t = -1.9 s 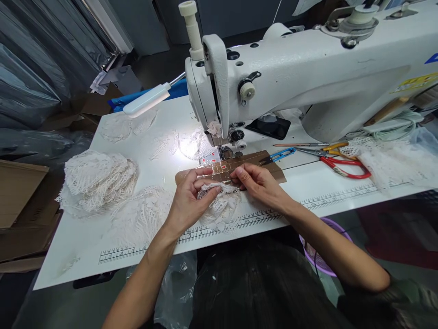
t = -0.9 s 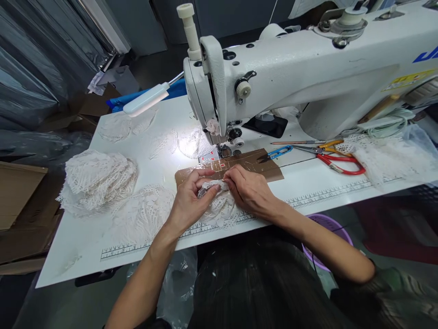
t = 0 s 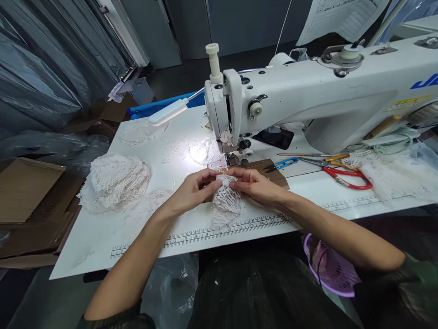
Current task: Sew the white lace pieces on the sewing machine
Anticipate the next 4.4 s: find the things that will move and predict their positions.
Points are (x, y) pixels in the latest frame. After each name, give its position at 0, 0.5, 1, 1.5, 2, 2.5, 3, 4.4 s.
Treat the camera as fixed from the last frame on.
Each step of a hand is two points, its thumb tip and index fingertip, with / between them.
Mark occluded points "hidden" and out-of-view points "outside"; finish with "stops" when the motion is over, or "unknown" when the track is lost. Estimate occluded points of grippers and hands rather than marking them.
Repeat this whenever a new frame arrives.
white lace piece: (225, 199) (221, 187) (222, 189) (226, 191) (226, 190) (227, 192) (225, 191) (222, 189)
left hand: (224, 182)/(222, 180) (223, 172)/(217, 167) (225, 172)/(216, 165) (229, 177)/(222, 167) (228, 178)/(221, 167) (232, 179)/(226, 170) (229, 181)/(225, 174) (230, 181)/(226, 176)
right hand: (227, 187)/(222, 183) (227, 167)/(231, 177) (228, 172)/(225, 169) (229, 172)/(229, 176) (228, 165)/(231, 175) (231, 173)/(233, 178) (242, 174)/(238, 175) (231, 179)/(229, 185)

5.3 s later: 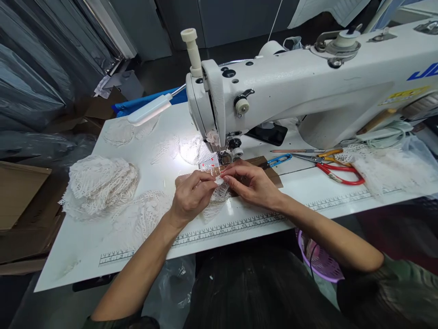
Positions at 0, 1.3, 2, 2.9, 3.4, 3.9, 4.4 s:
left hand: (213, 184)/(217, 187) (215, 185)/(217, 191) (221, 185)/(220, 185) (221, 184)/(219, 186) (218, 181)/(216, 184) (220, 190)/(216, 188) (215, 188)/(212, 187)
right hand: (224, 181)/(219, 180) (222, 183)/(224, 187) (225, 180)/(232, 183) (224, 179)/(224, 187) (221, 177)/(225, 186) (226, 177)/(228, 184) (231, 179)/(233, 184)

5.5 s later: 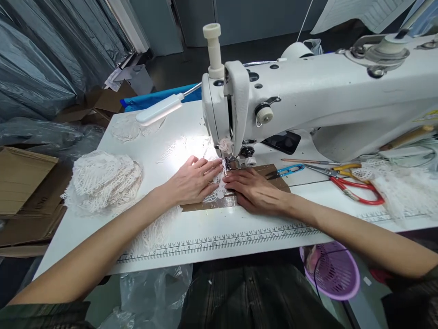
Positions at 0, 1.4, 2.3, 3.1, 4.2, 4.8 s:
left hand: (219, 186)/(225, 171) (215, 166)/(216, 155) (218, 193)/(223, 191) (218, 189)/(221, 193) (220, 199)/(225, 193) (219, 197)/(224, 194)
right hand: (235, 198)/(223, 193) (233, 201)/(224, 195) (271, 203)/(271, 212) (240, 186)/(225, 182) (242, 189)/(226, 184) (240, 197)/(224, 193)

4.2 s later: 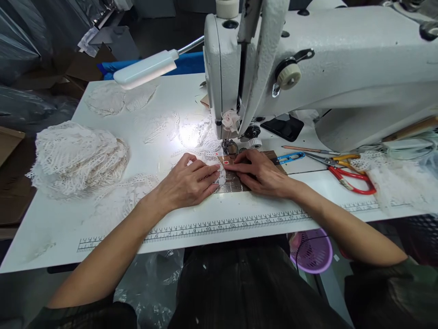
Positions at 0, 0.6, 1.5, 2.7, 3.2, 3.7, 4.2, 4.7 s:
white lace piece: (214, 172) (214, 173) (213, 173) (217, 172) (219, 168) stops
left hand: (215, 184)/(221, 179) (215, 182)/(221, 180) (213, 178)/(218, 172) (216, 177)/(221, 166) (220, 169)/(223, 160) stops
right hand: (240, 175)/(223, 169) (237, 184)/(220, 179) (237, 183)/(220, 180) (236, 182)/(222, 178) (237, 178)/(222, 172) (235, 177)/(220, 169) (235, 176)/(221, 170) (239, 171)/(225, 164)

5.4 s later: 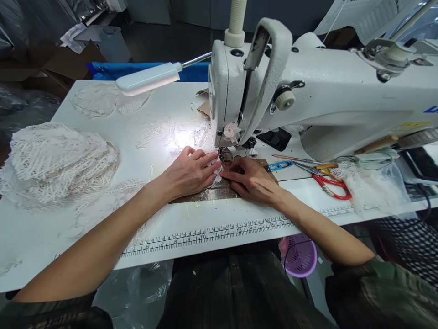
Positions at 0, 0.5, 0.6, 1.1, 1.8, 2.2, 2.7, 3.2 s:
left hand: (215, 175)/(220, 168) (215, 174)/(220, 167) (215, 174)/(220, 167) (214, 174)/(219, 166) (218, 175)/(217, 167) (216, 174)/(219, 168) (217, 172)/(220, 165) (217, 166)/(218, 157)
right hand: (231, 181)/(220, 176) (232, 181)/(218, 175) (232, 181)/(218, 176) (232, 182)/(218, 176) (232, 182)/(217, 176) (232, 182)/(218, 175) (232, 181)/(217, 171) (239, 172)/(229, 159)

